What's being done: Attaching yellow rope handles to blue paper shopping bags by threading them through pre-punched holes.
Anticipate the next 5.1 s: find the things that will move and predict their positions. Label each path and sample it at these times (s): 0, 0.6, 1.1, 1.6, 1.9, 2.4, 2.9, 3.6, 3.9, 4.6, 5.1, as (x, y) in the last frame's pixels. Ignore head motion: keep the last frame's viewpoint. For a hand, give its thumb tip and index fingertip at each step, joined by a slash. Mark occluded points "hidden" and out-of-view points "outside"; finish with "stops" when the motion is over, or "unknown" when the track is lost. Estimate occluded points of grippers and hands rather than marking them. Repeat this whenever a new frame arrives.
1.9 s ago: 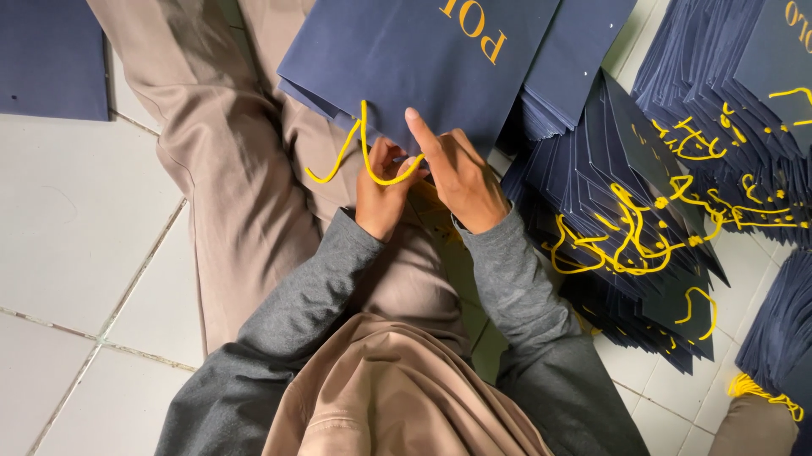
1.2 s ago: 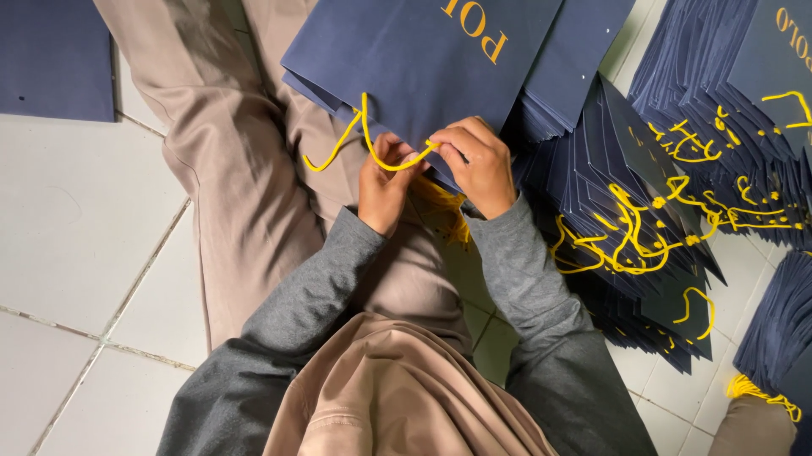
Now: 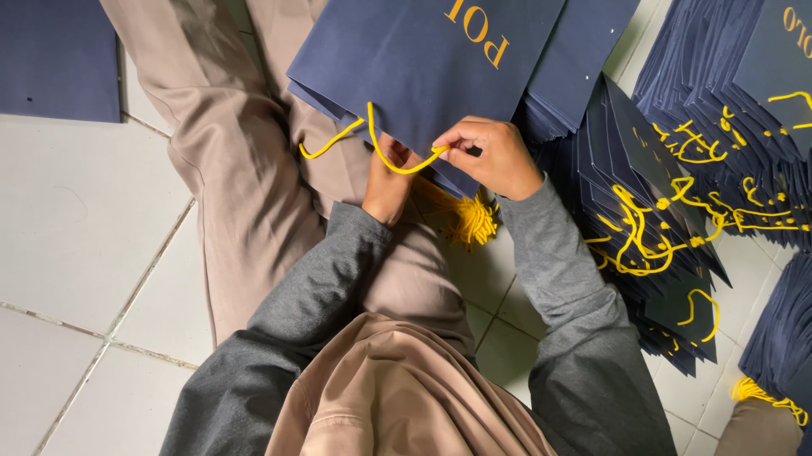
navy POLO paper bag: (429, 66) (434, 62) (435, 58) (439, 52) (436, 49) (433, 58) (438, 67) (434, 55) stops
yellow rope handle: (381, 157) (379, 163) (382, 146) (380, 142) (379, 140) (384, 117) (418, 75) (410, 93) (410, 93) (402, 93) (398, 98)
left hand: (430, 154)/(416, 123) (427, 156)/(417, 129) (428, 146)/(411, 104) (421, 149)/(412, 110) (412, 148)/(406, 113) (416, 138)/(414, 123) (431, 164)/(432, 164) (415, 149)/(424, 165) (424, 149)/(421, 146) (413, 143)/(414, 141) (409, 141)/(408, 140)
right hand: (446, 154)/(438, 146) (442, 141)/(435, 143) (433, 158)/(450, 102) (453, 148)/(465, 120) (446, 148)/(446, 136) (459, 136)/(453, 136) (465, 119)/(462, 118) (424, 164)/(423, 162) (433, 157)/(430, 154) (424, 136)/(422, 127) (425, 138)/(420, 136)

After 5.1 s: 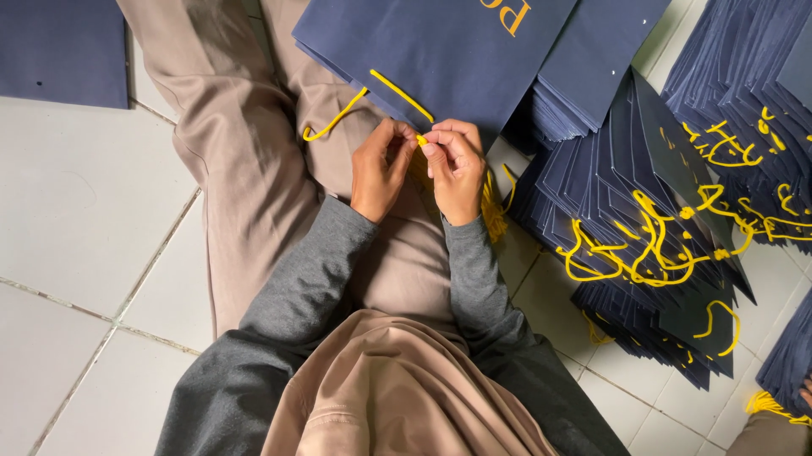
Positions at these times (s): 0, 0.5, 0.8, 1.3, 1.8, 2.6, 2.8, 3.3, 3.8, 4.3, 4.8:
yellow rope handle: (402, 95) (401, 97) (399, 95) (414, 99) (414, 99) (418, 103) (417, 101) (418, 103) (420, 102) (421, 103) (412, 100)
left hand: (413, 141)/(411, 140) (413, 141)/(413, 139) (403, 135)/(405, 135) (402, 135)/(405, 135) (426, 148)/(422, 144) (426, 153)/(419, 150) (429, 156)/(421, 152) (330, 129)/(324, 123) (345, 141)/(340, 134) (357, 171)/(342, 158) (382, 145)/(374, 138)
right hand: (430, 138)/(425, 136) (425, 142)/(422, 124) (427, 141)/(427, 114) (431, 138)/(426, 123) (434, 140)/(432, 123) (432, 141)/(425, 139) (440, 137)/(438, 140) (439, 150)/(428, 137) (377, 164)/(369, 151) (371, 169)/(365, 157) (382, 169)/(381, 167)

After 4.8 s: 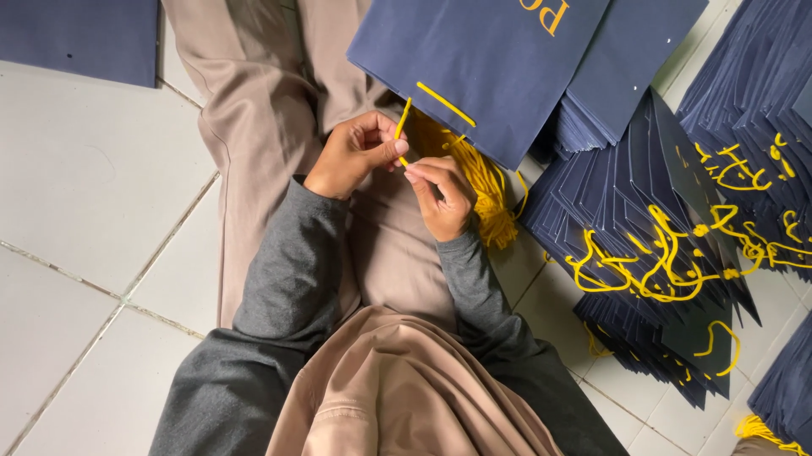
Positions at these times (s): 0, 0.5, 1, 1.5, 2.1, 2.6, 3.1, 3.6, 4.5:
left hand: (408, 146)/(400, 138) (400, 135)/(397, 130) (402, 135)/(393, 144) (398, 135)/(393, 138) (400, 132)/(398, 129) (386, 119)/(387, 124) (388, 121)/(388, 126) (403, 134)/(399, 130) (402, 137)/(398, 125)
right hand: (409, 168)/(408, 166) (413, 141)/(416, 137) (421, 125)/(432, 119) (408, 131)/(412, 122) (408, 134)/(409, 127) (420, 129)/(403, 119) (416, 129)/(414, 126) (409, 129)/(411, 132) (415, 138)/(413, 135)

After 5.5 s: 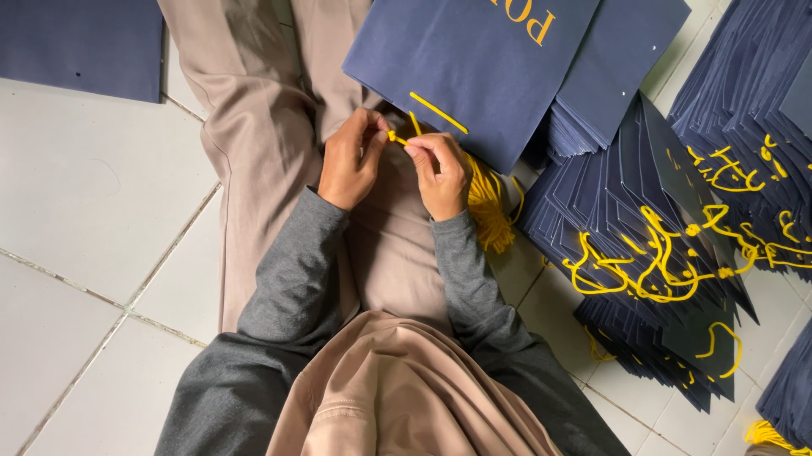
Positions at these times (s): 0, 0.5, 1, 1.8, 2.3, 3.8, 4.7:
yellow rope handle: (438, 111) (432, 108) (433, 113) (448, 97) (439, 100) (456, 81) (502, 74)
left hand: (383, 131)/(385, 131) (387, 128)/(385, 111) (408, 142)/(409, 106) (413, 133)/(419, 92) (397, 105)/(404, 85) (397, 93)/(401, 90) (383, 93)/(389, 93)
right hand: (407, 142)/(409, 141) (432, 114)/(436, 89) (440, 120)/(438, 115) (453, 93)/(448, 93) (442, 95)/(435, 107) (462, 83)/(455, 83) (525, 101)/(524, 92)

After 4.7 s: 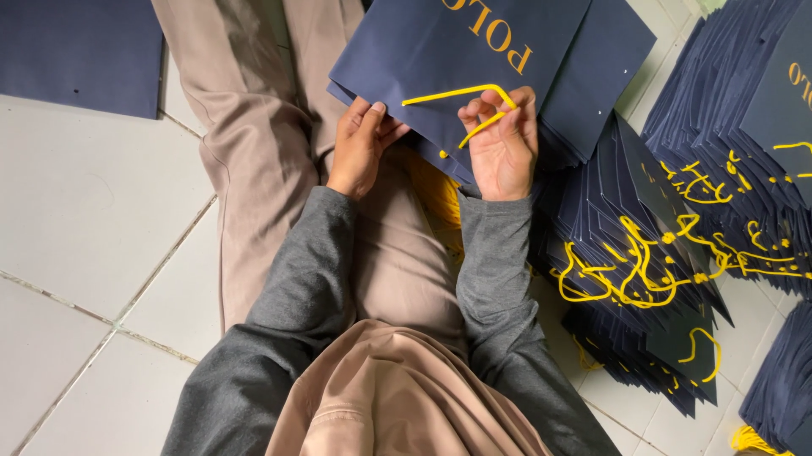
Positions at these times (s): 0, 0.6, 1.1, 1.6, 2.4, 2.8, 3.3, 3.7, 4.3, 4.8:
navy POLO paper bag: (457, 73) (452, 77) (451, 79) (449, 78) (488, 102) (576, 147) (690, 230) (673, 222) (682, 214) (682, 214)
yellow rope handle: (488, 87) (428, 63) (448, 70) (439, 63) (481, 106) (554, 150) (685, 239) (692, 239) (709, 239) (709, 239)
navy POLO paper bag: (598, 73) (598, 73) (598, 73) (598, 73) (598, 73) (598, 73) (598, 73) (598, 73) (598, 73) (554, 56)
left hand: (378, 107)/(383, 107) (419, 132)/(392, 96) (441, 147)/(433, 124) (398, 144)/(404, 121) (367, 117)/(373, 108) (468, 166)/(469, 126) (624, 227)/(626, 198) (626, 225)/(643, 197) (584, 145)/(594, 116) (510, 118)/(518, 94)
right hand: (509, 111)/(509, 104) (447, 146)/(448, 139) (475, 127)/(477, 123) (499, 159)/(511, 149) (541, 197)/(578, 170) (641, 245)/(695, 213) (743, 343)/(732, 320) (706, 325)/(712, 323) (644, 254)/(659, 246) (533, 142)/(549, 123)

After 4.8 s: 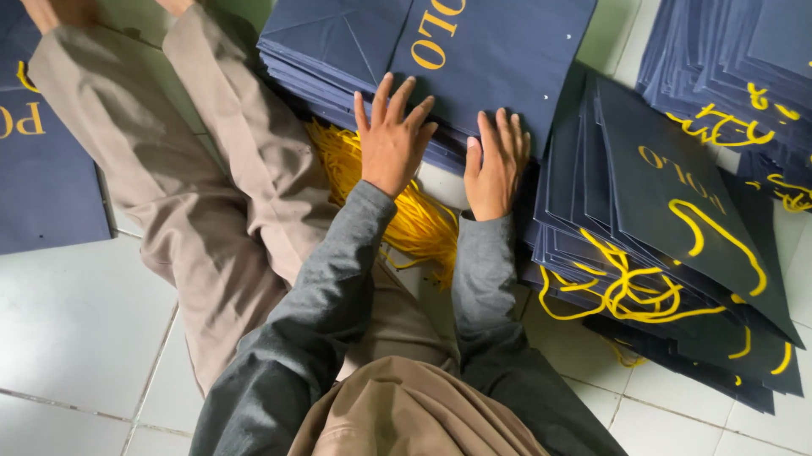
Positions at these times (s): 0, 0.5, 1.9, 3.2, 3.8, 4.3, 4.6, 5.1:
navy POLO paper bag: (431, 57) (400, 121) (358, 144) (377, 142) (366, 157) stops
yellow rope handle: hidden hidden hidden hidden hidden (375, 251) (348, 272) (238, 308)
left hand: (431, 126)/(429, 98) (337, 181)/(298, 133) (273, 183)/(265, 154) (256, 188)/(268, 170) (357, 245)/(367, 239) (366, 259)/(361, 259) (285, 276)/(298, 285) (44, 320)/(68, 319)
right hand: (470, 142)/(480, 115) (397, 216)/(395, 193) (422, 232)/(428, 212) (379, 230)/(376, 205) (385, 229)/(381, 212) (384, 255)/(383, 250) (394, 281)/(397, 272) (465, 297)/(468, 290)

